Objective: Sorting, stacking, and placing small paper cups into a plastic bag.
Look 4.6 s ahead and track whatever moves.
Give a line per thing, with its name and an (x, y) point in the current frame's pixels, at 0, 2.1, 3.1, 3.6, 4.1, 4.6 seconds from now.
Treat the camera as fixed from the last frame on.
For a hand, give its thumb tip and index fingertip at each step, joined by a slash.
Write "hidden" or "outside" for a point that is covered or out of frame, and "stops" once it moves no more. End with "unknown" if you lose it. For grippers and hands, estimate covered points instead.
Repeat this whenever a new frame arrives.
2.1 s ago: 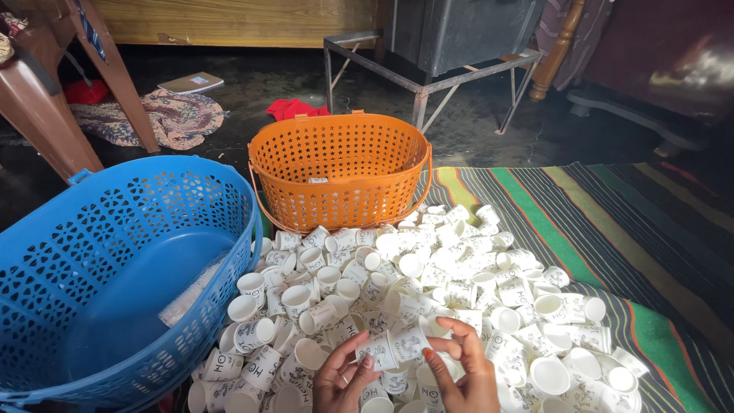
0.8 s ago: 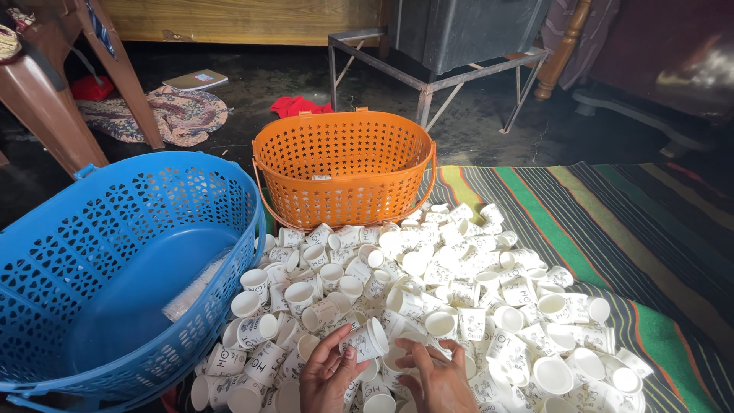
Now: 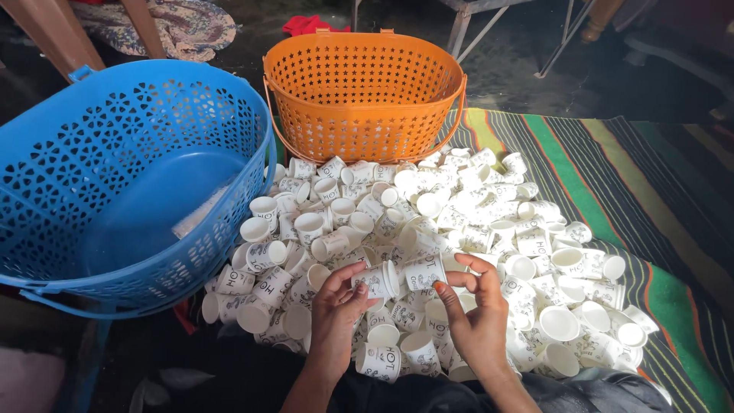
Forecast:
white printed paper cup: hidden hidden (429, 248) (401, 268) hidden hidden
right hand: (440, 287)/(458, 259) (580, 293)/(597, 261) (451, 270)/(452, 269) (418, 285)/(423, 284) (420, 281)/(422, 271) (431, 292)/(430, 270)

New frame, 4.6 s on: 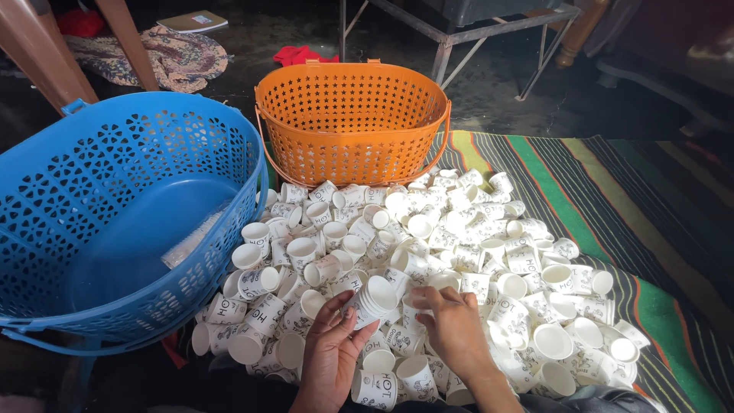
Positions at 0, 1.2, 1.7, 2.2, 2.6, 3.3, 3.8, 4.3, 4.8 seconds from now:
stack of nested paper cups: (372, 302) (379, 302) (363, 291) (364, 289) (368, 293) (370, 289) (371, 288) (372, 291) (369, 301)
white printed paper cup: (417, 301) (393, 293) hidden hidden hidden hidden hidden hidden hidden
white printed paper cup: hidden hidden hidden hidden hidden hidden hidden (418, 264) (392, 279)
right hand: (422, 315)/(419, 293) (390, 317)/(396, 295) (372, 379)/(396, 367) (377, 378)/(390, 349) (428, 312)/(442, 287) (413, 283)/(412, 268) (397, 297)/(398, 275) (441, 272)/(441, 262) (414, 286)/(408, 274)

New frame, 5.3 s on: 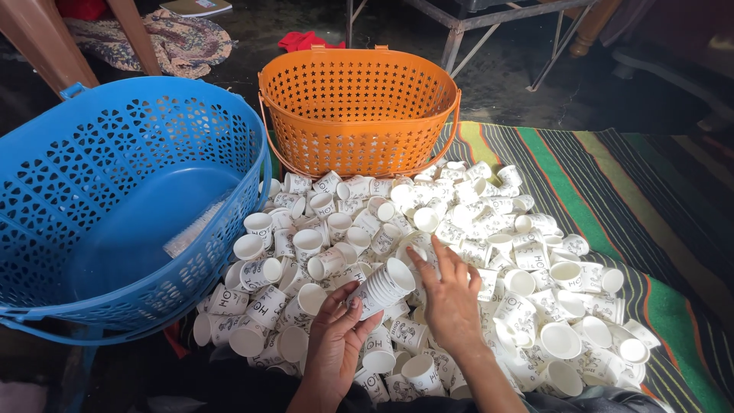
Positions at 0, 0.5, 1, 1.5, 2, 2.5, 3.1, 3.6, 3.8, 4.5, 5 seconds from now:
white printed paper cup: hidden (435, 251) (403, 277) hidden hidden hidden hidden hidden hidden hidden hidden
white printed paper cup: hidden hidden hidden (475, 284) (452, 270) (423, 272) (405, 280) hidden hidden hidden hidden
white printed paper cup: hidden hidden hidden hidden hidden hidden hidden hidden hidden (427, 267) (405, 278)
right hand: (432, 284)/(412, 251) (448, 273)/(449, 265) (424, 295)/(424, 288) (470, 287)/(473, 269) (462, 281)/(477, 277) (441, 286)/(451, 280) (411, 298)/(411, 279) (412, 325)/(432, 315) (425, 318)/(438, 304) (450, 282)/(453, 261) (425, 295)/(419, 279)

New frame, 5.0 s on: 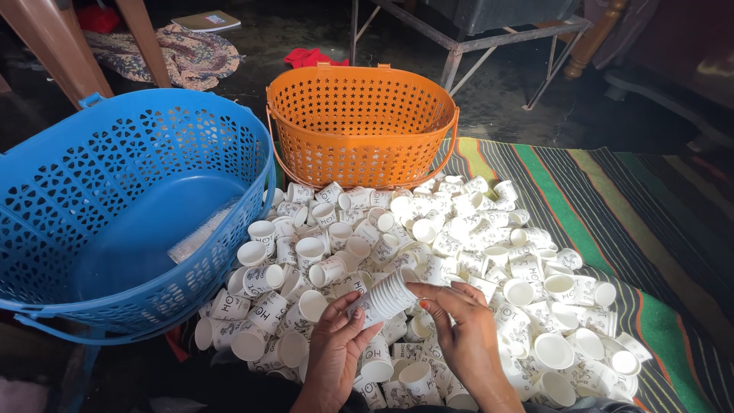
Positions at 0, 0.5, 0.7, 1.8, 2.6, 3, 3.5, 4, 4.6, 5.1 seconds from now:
white printed paper cup: (419, 381) (415, 374) (419, 377) (408, 283) hidden hidden hidden hidden hidden hidden
white printed paper cup: hidden hidden hidden hidden (437, 301) (455, 265) (412, 283) hidden hidden hidden
white printed paper cup: hidden hidden hidden hidden hidden (443, 338) (443, 338) (443, 338) (438, 336) (448, 307)
right hand: (423, 301)/(417, 285) (418, 389)/(413, 375) (425, 374)/(415, 365) (426, 298)/(420, 285) (454, 299)/(460, 284) (474, 280)/(482, 265) (428, 302)/(424, 284) (452, 310)/(460, 297) (439, 357)/(439, 319) (438, 333)/(448, 288)

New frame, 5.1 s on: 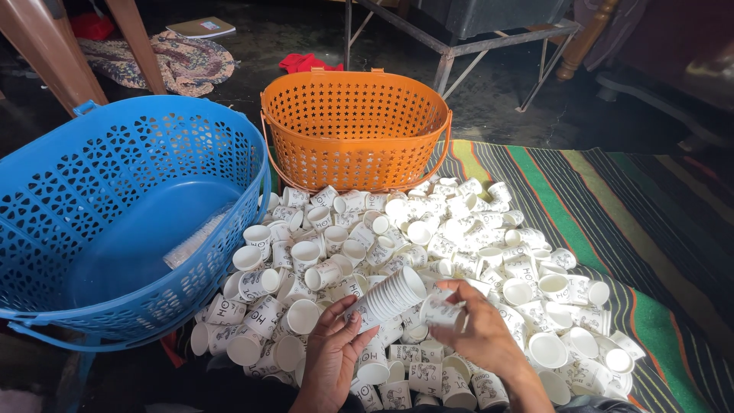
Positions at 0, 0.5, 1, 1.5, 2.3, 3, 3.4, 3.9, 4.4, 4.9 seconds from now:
stack of nested paper cups: (385, 298) (387, 300) (389, 306) (383, 305) (393, 307) (385, 315) (386, 313) (388, 318) (382, 312) (385, 310)
white printed paper cup: (442, 311) (465, 279) (445, 284) (412, 289) (449, 278) hidden hidden hidden hidden hidden
white printed paper cup: hidden hidden hidden (475, 297) (475, 297) (475, 297) (471, 299) (419, 283) (395, 287) hidden
left hand: (355, 315)/(354, 299) (356, 316)/(356, 300) (360, 317)/(359, 301) (356, 316)/(355, 301) (364, 321)/(364, 299) (391, 345)/(376, 284) (387, 343)/(378, 285) (388, 346)/(383, 288) (385, 341)/(376, 284) (388, 341)/(377, 283)
right hand: (432, 337)/(442, 292) (450, 289)/(467, 260) (433, 290)/(449, 257) (415, 300)/(420, 265) (463, 282)/(465, 262) (413, 304)/(400, 290) (476, 299)/(480, 282) (439, 287)/(436, 284) (411, 308)/(402, 299) (430, 293)/(434, 282)

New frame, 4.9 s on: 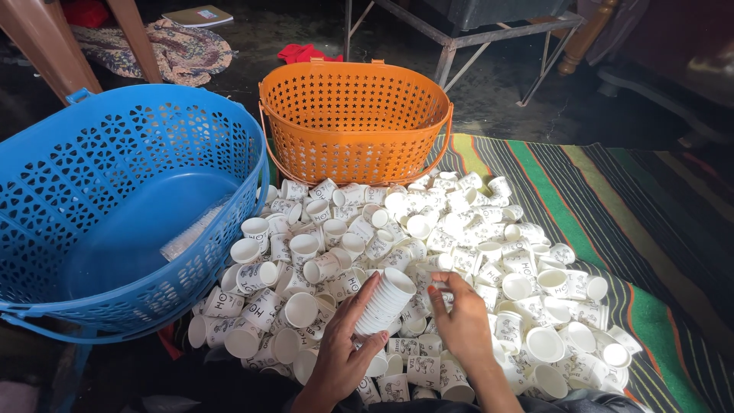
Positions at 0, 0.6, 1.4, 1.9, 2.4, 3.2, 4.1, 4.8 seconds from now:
white printed paper cup: hidden (442, 300) (399, 282) hidden hidden hidden hidden hidden
white printed paper cup: hidden hidden hidden hidden hidden hidden (444, 290) (435, 274)
right hand: (429, 286)/(433, 274) (426, 297)/(446, 282) (414, 295)/(409, 279) (427, 295)/(420, 271) (448, 275)/(447, 262) (430, 283)/(420, 273) (433, 300)/(449, 278) (433, 284)/(447, 255)

